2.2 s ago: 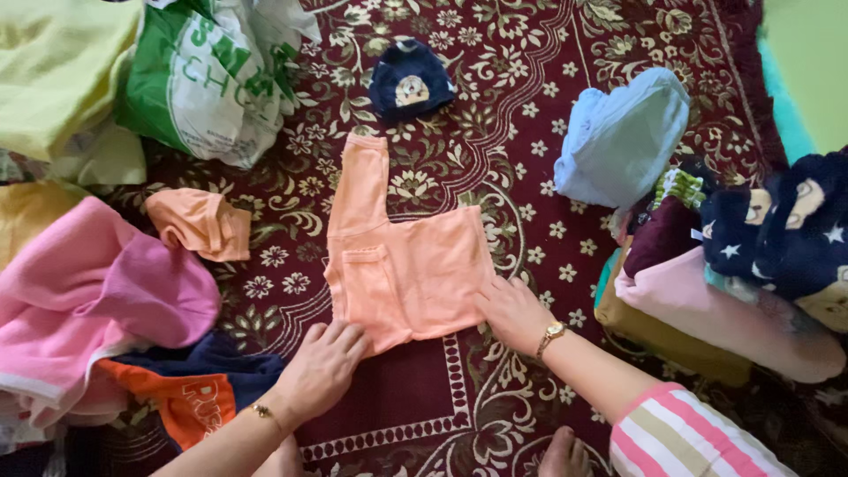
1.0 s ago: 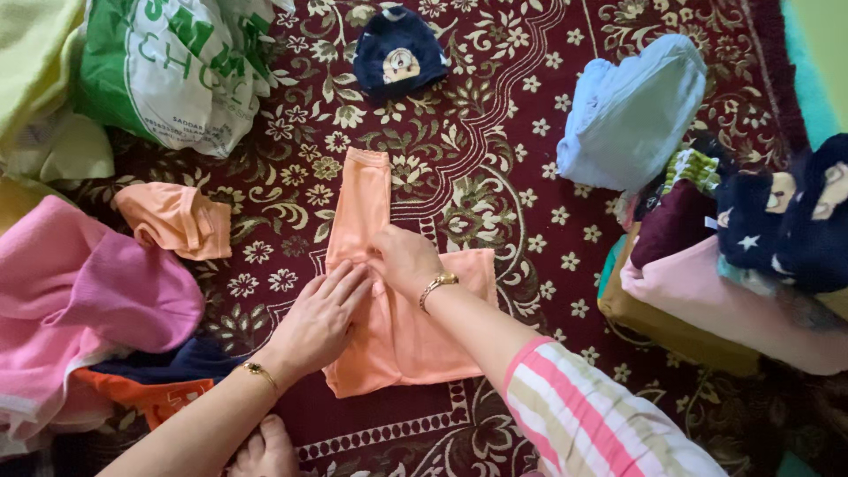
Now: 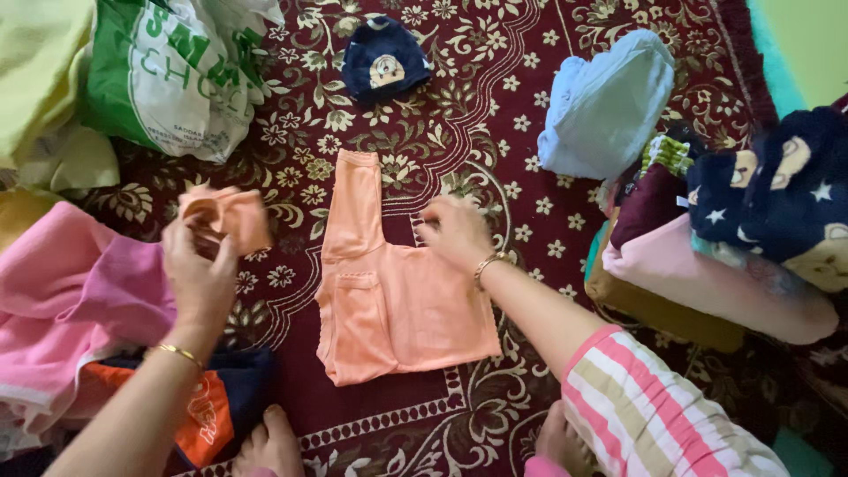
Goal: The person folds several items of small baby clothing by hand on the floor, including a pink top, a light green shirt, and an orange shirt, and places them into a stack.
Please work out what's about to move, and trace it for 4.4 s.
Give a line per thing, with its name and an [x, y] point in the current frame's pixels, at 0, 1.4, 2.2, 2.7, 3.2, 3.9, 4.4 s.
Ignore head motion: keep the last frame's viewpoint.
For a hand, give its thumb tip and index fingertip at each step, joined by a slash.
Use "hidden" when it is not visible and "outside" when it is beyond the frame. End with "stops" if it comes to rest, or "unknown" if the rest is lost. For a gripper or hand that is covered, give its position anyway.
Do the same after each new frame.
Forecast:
peach baby cap: [225, 219] [387, 288] [377, 308] [376, 266] [344, 231] [360, 284] [360, 299]
left hand: [230, 237]/[210, 218] [353, 284]/[362, 255] [327, 242]/[334, 221] [357, 281]/[365, 270] [331, 262]/[333, 255] [370, 333]/[342, 345] [332, 293]/[321, 291]
right hand: [414, 229]/[422, 214] [405, 328]/[397, 308] [400, 313]/[377, 297] [417, 239]/[409, 251] [382, 254]/[374, 235] [374, 339]/[367, 302] [378, 291]/[379, 269]

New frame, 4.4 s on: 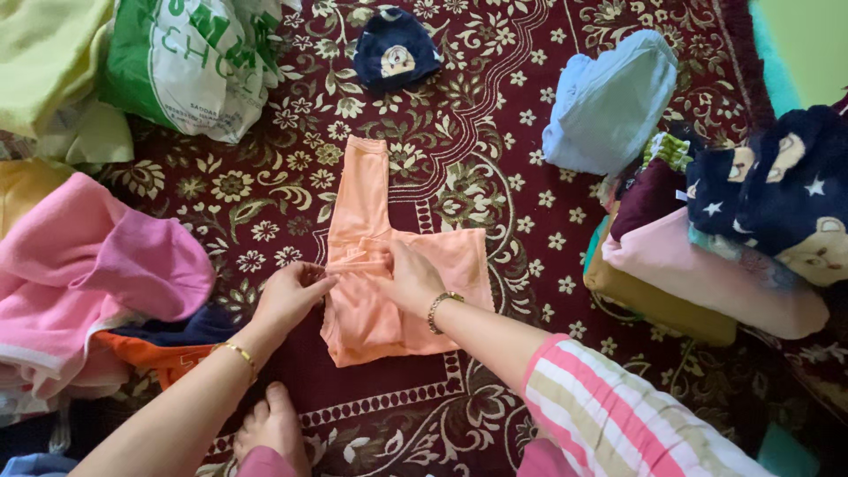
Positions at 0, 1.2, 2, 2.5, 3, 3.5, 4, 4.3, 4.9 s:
peach baby shirt: [404, 291] [404, 291] [398, 292] [393, 295] [402, 302] [395, 285] [387, 297] [396, 262] [408, 252]
peach baby cap: [362, 285] [369, 287] [377, 285] [411, 227] [366, 295] [364, 292] [361, 263] [365, 259] hidden
left hand: [333, 278]/[322, 278] [349, 302]/[335, 296] [349, 306]/[344, 288] [350, 294]/[337, 281] [375, 419]/[392, 407] [379, 398]/[397, 384] [342, 292]/[340, 280] [333, 245]/[325, 229] [372, 204]/[373, 197]
right hand: [379, 278]/[381, 256] [391, 276]/[390, 247] [391, 280]/[378, 248] [421, 220]/[421, 199] [378, 281]/[369, 261] [374, 270]/[355, 243] [396, 257]/[395, 238] [367, 312]/[354, 298] [386, 307]/[361, 280]

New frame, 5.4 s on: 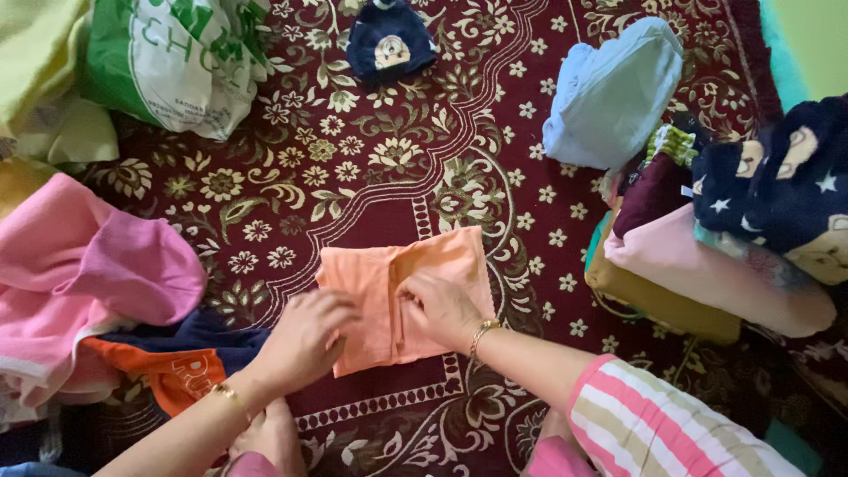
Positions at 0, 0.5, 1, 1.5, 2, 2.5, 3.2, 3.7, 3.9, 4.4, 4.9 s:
peach baby shirt: [400, 298] [402, 300] [438, 287] [452, 290] [450, 303] [399, 316] [411, 284] [411, 275] [418, 271] [411, 263] [406, 274]
left hand: [341, 340]/[357, 321] [347, 311]/[334, 312] [426, 331]/[433, 300] [411, 263]/[397, 244] [421, 275]/[419, 272] [349, 344]/[353, 335] [365, 282]/[361, 267] [348, 272]/[341, 264] [352, 249]/[348, 242] [383, 337]/[409, 275] [366, 290]/[352, 299]
right hand: [408, 303]/[403, 300] [392, 305]/[385, 289] [437, 306]/[436, 281] [480, 282]/[490, 275] [461, 316]/[472, 294] [437, 268]/[440, 248] [460, 257]/[457, 245] [454, 246]/[457, 243] [462, 239]/[469, 229] [418, 298]/[413, 264] [438, 271]/[459, 257]

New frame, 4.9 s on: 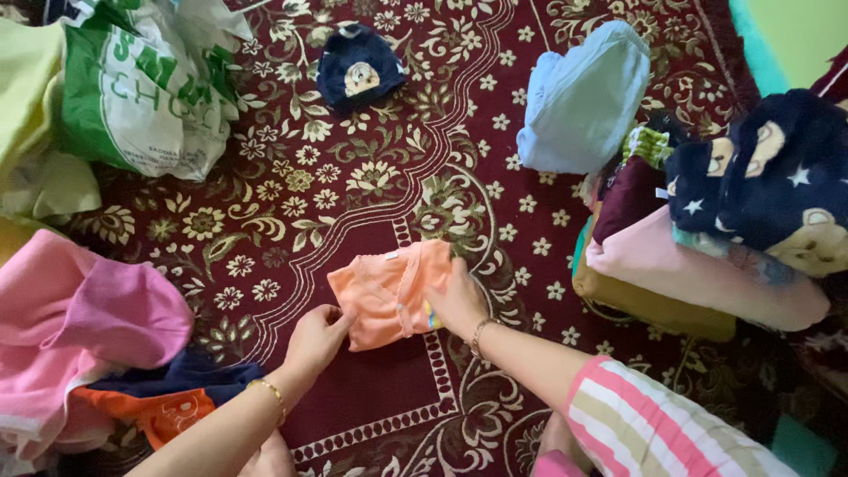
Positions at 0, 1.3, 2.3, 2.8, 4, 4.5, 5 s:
peach baby shirt: [391, 291] outside [837, 154] stops
light green baby shirt: hidden hidden hidden hidden [304, 199] [302, 240] [241, 247]
pink garment with white trim: [77, 318] [77, 318] [77, 318] [12, 334] [276, 391] [229, 382] outside
mustard yellow baby garment: outside outside outside outside [332, 276] [310, 301] [284, 204]
small white baby cap: hidden hidden hidden hidden [266, 254] [254, 235] [258, 272]
white baby garment: hidden hidden hidden outside [88, 288] [102, 291] [79, 170]
white, red and blue printed garment: hidden hidden outside outside [151, 327] [174, 315] [111, 343]
left hand: [354, 310]/[342, 319] [754, 171]/[729, 153] [357, 323]/[339, 270] [189, 333]/[161, 296] [291, 350]/[269, 290] [332, 376]/[352, 337] [113, 293]/[52, 238]
right hand: [426, 284]/[447, 267] outside [366, 296]/[320, 254] [207, 355]/[100, 348] [399, 288]/[402, 239] [326, 286]/[315, 236] [343, 241]/[329, 220]

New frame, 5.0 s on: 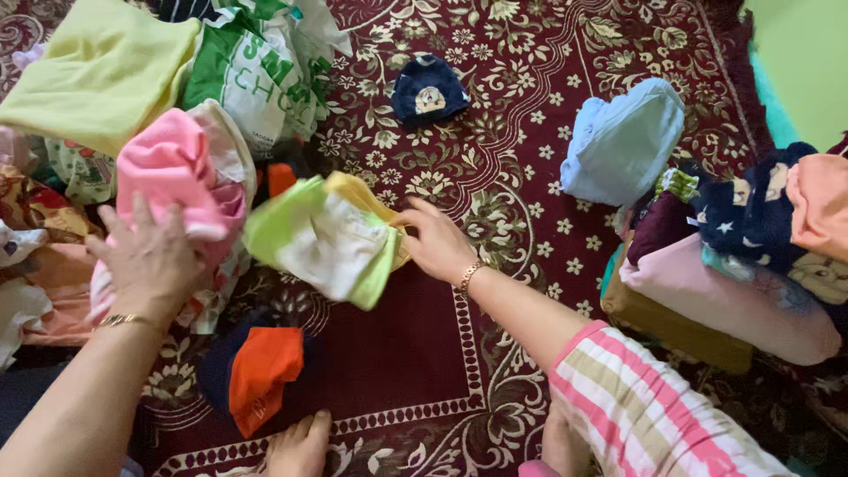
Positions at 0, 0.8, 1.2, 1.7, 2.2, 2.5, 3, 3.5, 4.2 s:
light green baby shirt: [318, 232] [347, 248] [373, 140] [409, 217] [421, 216] [431, 231] [432, 245] [441, 210] [418, 256]
pink garment with white trim: [166, 192] [180, 206] stops
mustard yellow baby garment: [364, 199] [362, 194] [373, 236] [293, 221] [110, 339] stops
small white baby cap: [331, 254] [343, 324] [321, 317] [321, 317] [338, 318] [245, 263] [241, 266] stops
white baby garment: [228, 146] [206, 177] stops
white, red and blue printed garment: [212, 291] [114, 270] stops
left hand: [207, 255]/[171, 201] [316, 315]/[310, 318] [331, 255]/[347, 223] [291, 262]/[313, 240] [351, 369]/[364, 350] [331, 279]/[336, 266] [371, 235]/[362, 225] [369, 292]/[357, 286] [419, 327]/[420, 314]
right hand: [404, 240]/[394, 220] [407, 239]/[406, 235] [436, 117]/[432, 126] [442, 303]/[444, 290] [462, 230]/[466, 217] [458, 258]/[451, 244] [481, 248]/[484, 226] [531, 233]/[516, 235] [434, 321]/[448, 306]

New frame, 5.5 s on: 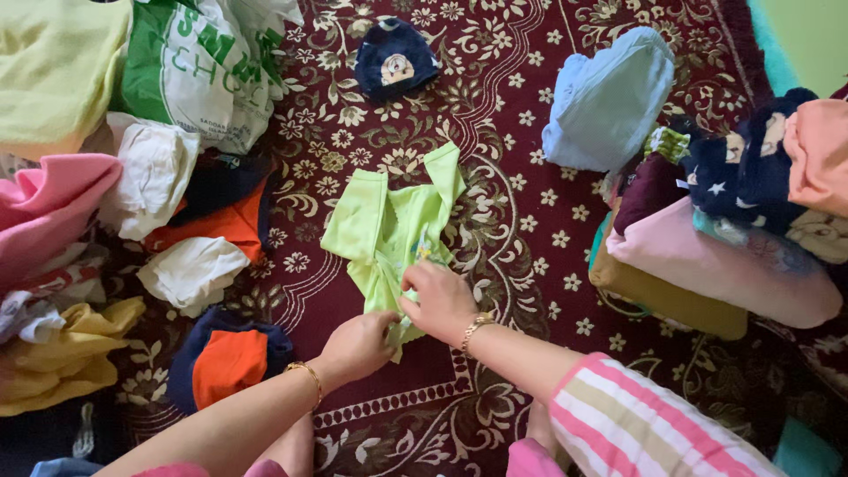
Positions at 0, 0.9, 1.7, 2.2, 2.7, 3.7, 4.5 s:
light green baby shirt: [395, 245] [396, 247] [393, 253] [396, 252] [399, 265] [398, 287] [414, 218]
left hand: [391, 346]/[398, 322] [397, 295]/[393, 286] [387, 320]/[390, 314] [401, 290]/[382, 270] [388, 270]/[387, 259] [363, 272]/[368, 253] [333, 179]/[314, 171]
right hand: [411, 296]/[414, 290] [412, 291]/[417, 291] [404, 294]/[409, 279] [403, 280]/[405, 280] [404, 264]/[408, 261] [414, 234]/[404, 221] [492, 180]/[496, 155]

